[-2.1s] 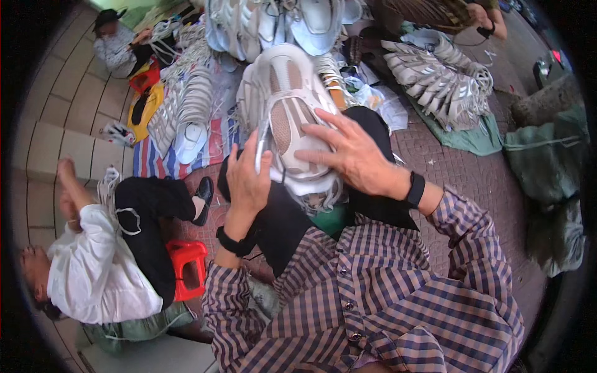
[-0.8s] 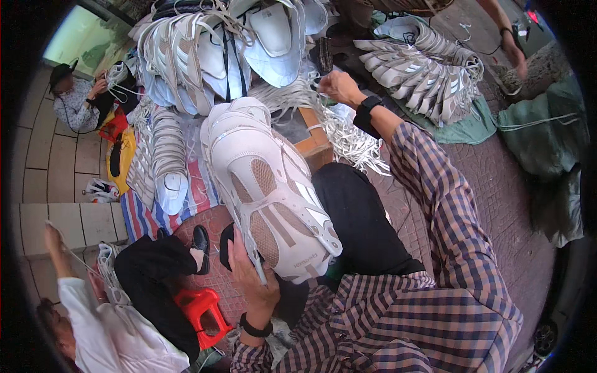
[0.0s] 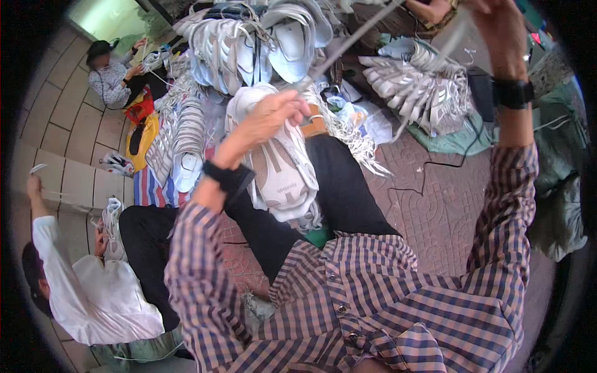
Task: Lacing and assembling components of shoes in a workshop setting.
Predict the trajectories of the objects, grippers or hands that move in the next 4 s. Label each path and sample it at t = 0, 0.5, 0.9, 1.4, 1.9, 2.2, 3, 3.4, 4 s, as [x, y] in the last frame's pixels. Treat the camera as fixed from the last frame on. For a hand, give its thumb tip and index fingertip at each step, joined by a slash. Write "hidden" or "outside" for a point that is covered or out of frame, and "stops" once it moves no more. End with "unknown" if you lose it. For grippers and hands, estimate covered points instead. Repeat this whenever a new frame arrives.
white and beige mesh shoe upper: [275, 159] [275, 159] [275, 159] [275, 159] [276, 152] [275, 153] [276, 153] [275, 150] [266, 151]
flat white shoelace: [350, 42] [493, 61] [213, 229] [268, 226] [267, 136] stops

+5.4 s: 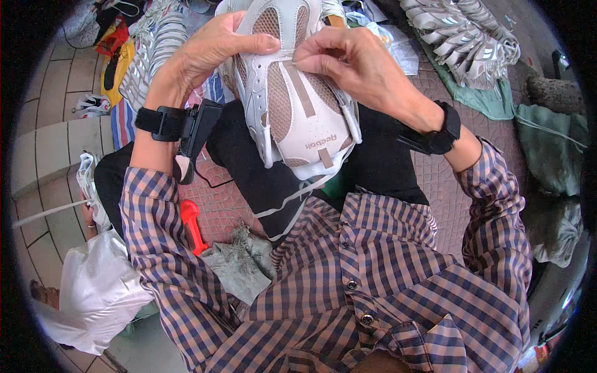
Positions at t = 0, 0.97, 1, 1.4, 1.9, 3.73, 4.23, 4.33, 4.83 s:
white and beige mesh shoe upper: [292, 79] [287, 72] [290, 72] [287, 77] [279, 72] [297, 66] stops
flat white shoelace: [280, 57] [280, 49] [286, 47] [293, 53] [287, 61] [249, 151] [290, 65] [276, 77] [284, 44]
left hand: [277, 47]/[278, 30] [259, 34]/[247, 23] [256, 35]/[235, 22] [268, 62]/[264, 56] [260, 75]/[261, 69] [212, 282]/[207, 280] [92, 329]/[90, 322] [93, 348]/[90, 341] [210, 184]/[214, 168]
right hand: [303, 65]/[304, 63] [315, 41]/[307, 32] [326, 37]/[318, 27] [323, 67]/[321, 54] [297, 75]/[308, 64] [520, 86]/[522, 72] [556, 102]/[552, 93] [547, 102]/[545, 93] [413, 46]/[405, 48]

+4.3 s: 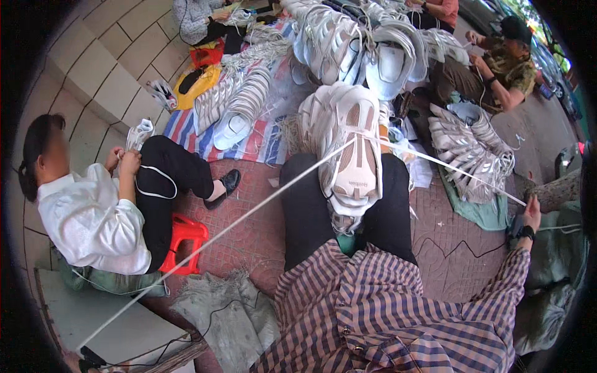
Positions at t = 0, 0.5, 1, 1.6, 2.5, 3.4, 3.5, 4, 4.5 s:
white and beige mesh shoe upper: [357, 147] [357, 147] [357, 147] [357, 147] [342, 151] [351, 149] [352, 149] [349, 143] [344, 135]
flat white shoelace: [357, 135] [357, 125] [367, 148] [346, 140] [353, 135] [338, 120] [337, 120] [351, 135] [346, 124]
left hand: [55, 237]/[54, 233] [282, 184]/[284, 179] [368, 185]/[372, 191] [353, 169]/[354, 163] [368, 171]/[372, 175] [328, 138]/[324, 137] [332, 132]/[326, 130] [334, 143]/[334, 127] [325, 135]/[323, 128]
right hand: [530, 194]/[529, 187] [424, 146]/[419, 148] [522, 249]/[523, 244] [411, 169]/[406, 173] [370, 139]/[373, 141] [347, 122]/[353, 127] [346, 121]/[352, 126] [370, 157]/[378, 132] [372, 167]/[363, 137]

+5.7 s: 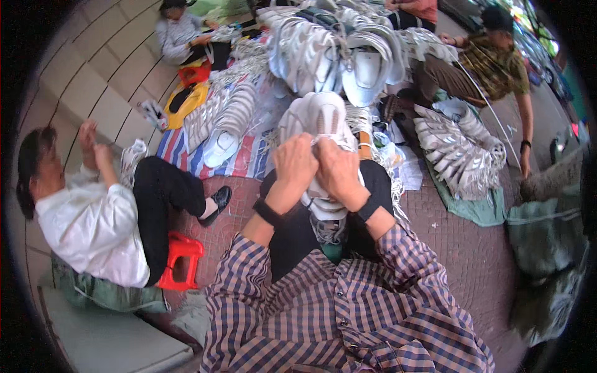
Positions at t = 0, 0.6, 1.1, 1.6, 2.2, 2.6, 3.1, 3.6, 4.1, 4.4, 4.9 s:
white and beige mesh shoe upper: [323, 140] [340, 150] [327, 148] [332, 148] [332, 150] [328, 145] [329, 148] [335, 147] [340, 146] [325, 152] [332, 152]
flat white shoelace: [319, 138] [338, 147] [323, 139] [328, 138] [315, 141] [315, 135] [323, 135] [333, 139] [307, 164] [303, 139] [331, 146]
left hand: [307, 147]/[308, 142] [338, 173]/[339, 168] [320, 167]/[326, 155] [315, 166]/[323, 153] [392, 191]/[389, 184] [317, 173]/[318, 170] [323, 166]/[334, 174] [344, 167]/[343, 150] [360, 149]/[357, 151] [359, 191]/[356, 194] [309, 148]/[323, 153]
right hand: [315, 158]/[321, 151] [359, 151]/[360, 156] [345, 196]/[333, 167] [350, 201]/[333, 175] [341, 202]/[331, 178] [328, 192]/[317, 166] [356, 156]/[358, 124] [355, 151]/[356, 145] [379, 134]/[367, 133] [364, 186]/[351, 173] [358, 152]/[348, 149]

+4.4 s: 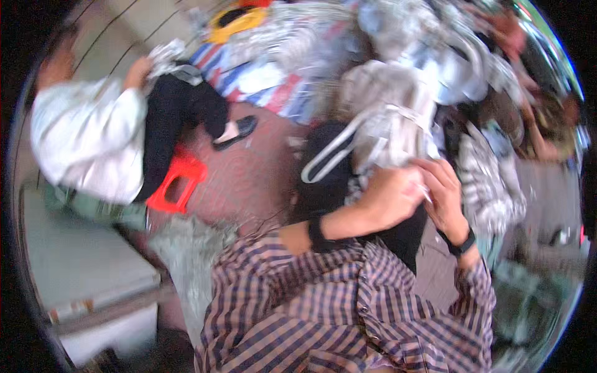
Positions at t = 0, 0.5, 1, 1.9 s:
white and beige mesh shoe upper: [403, 135] [419, 142] [414, 130] [414, 130]
flat white shoelace: [392, 112] [426, 138] [420, 123] [418, 121]
left hand: [423, 192]/[417, 193] [407, 128]/[413, 140] [405, 141]/[410, 113] [382, 115]/[385, 113]
right hand: [427, 189]/[421, 170] [447, 158]/[438, 150] [413, 152]/[408, 139] [473, 171]/[472, 173]

